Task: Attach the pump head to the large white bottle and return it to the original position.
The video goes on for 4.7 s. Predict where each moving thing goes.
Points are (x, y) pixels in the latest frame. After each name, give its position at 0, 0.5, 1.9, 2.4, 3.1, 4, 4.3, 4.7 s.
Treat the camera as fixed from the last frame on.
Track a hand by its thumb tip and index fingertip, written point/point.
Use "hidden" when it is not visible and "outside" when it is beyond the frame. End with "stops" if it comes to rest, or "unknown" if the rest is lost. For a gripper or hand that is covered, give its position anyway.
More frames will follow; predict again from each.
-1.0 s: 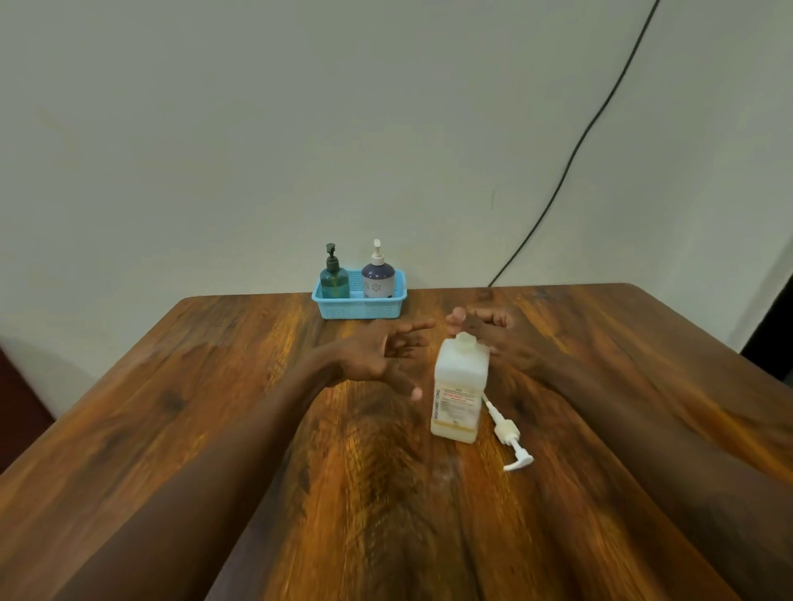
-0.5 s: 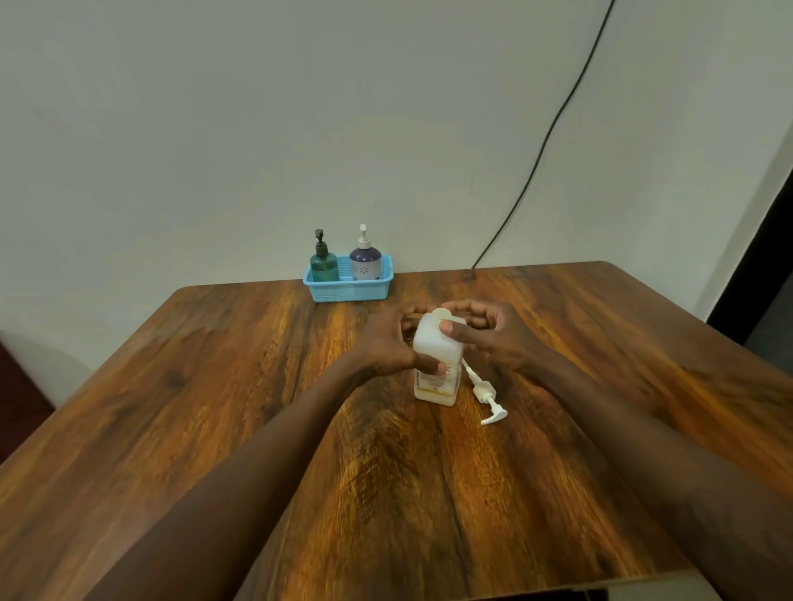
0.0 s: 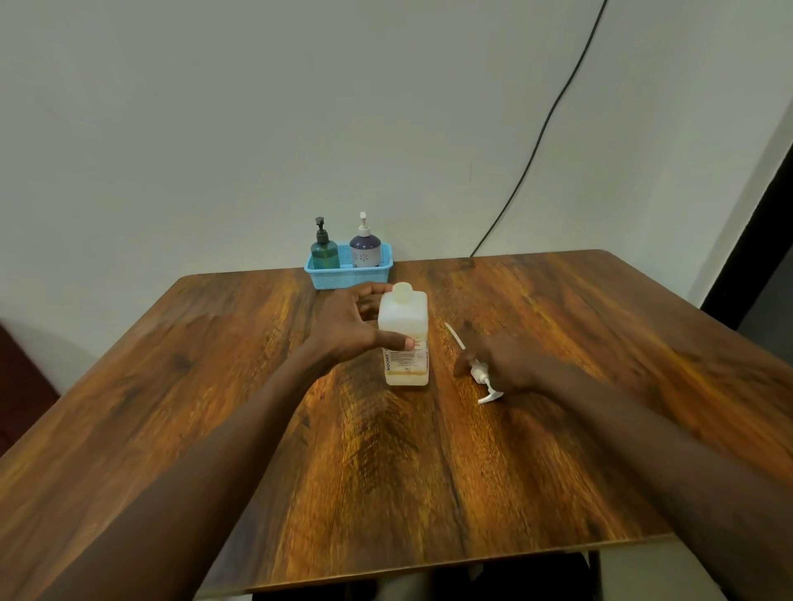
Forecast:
large white bottle: (405, 337) (395, 336) (391, 341) (405, 329) (410, 323) (411, 316) (408, 313) (417, 312)
white pump head: (480, 372) (444, 326) (426, 230) (411, 252) (412, 243) (426, 239) stops
left hand: (408, 344)/(392, 296) (403, 337)/(382, 290) (406, 334)/(384, 283) (421, 310)/(394, 262) (419, 304)/(402, 255) (433, 301)/(402, 248) stops
right hand: (491, 377)/(459, 371) (440, 328)/(427, 309) (422, 241)/(417, 220) (404, 268)/(403, 249) (407, 264)/(414, 242) (399, 252)/(426, 232) (413, 242)/(417, 211) (412, 241)/(426, 209)

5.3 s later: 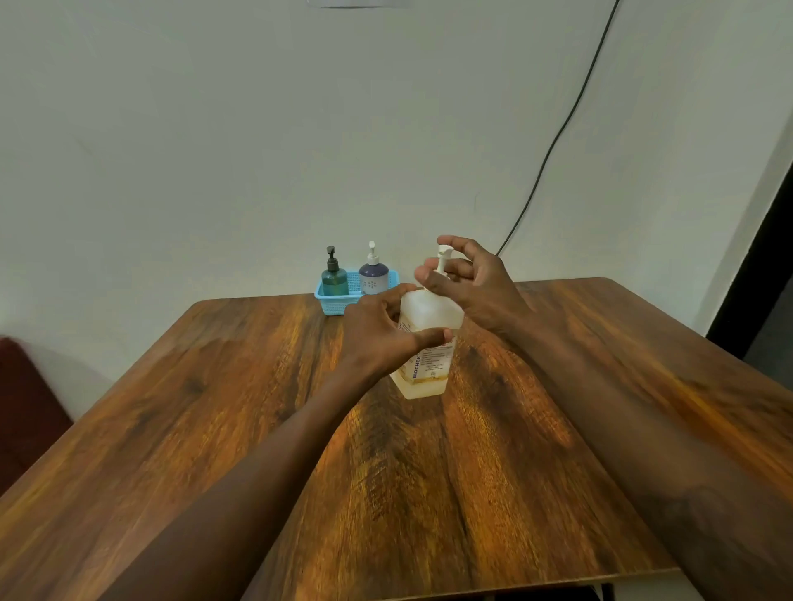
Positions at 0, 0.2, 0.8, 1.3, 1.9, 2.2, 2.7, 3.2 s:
large white bottle: (429, 342) (423, 344) (427, 349) (435, 363) (442, 354) (451, 339) (483, 290) (493, 254)
white pump head: (441, 271) (433, 277) (432, 280) (438, 291) (452, 286) (458, 277) (485, 243) (495, 221)
left hand: (449, 326)/(423, 287) (446, 329)/(421, 287) (448, 332)/(422, 288) (445, 346)/(428, 303) (466, 338)/(439, 294) (473, 325)/(447, 277) (496, 280)/(473, 254) (495, 249)/(489, 233)
right hand: (423, 270)/(440, 243) (427, 282)/(442, 245) (424, 296)/(430, 247) (430, 281)/(429, 259) (444, 267)/(466, 278) (450, 269)/(471, 263) (476, 250)/(487, 236) (488, 226)/(498, 216)

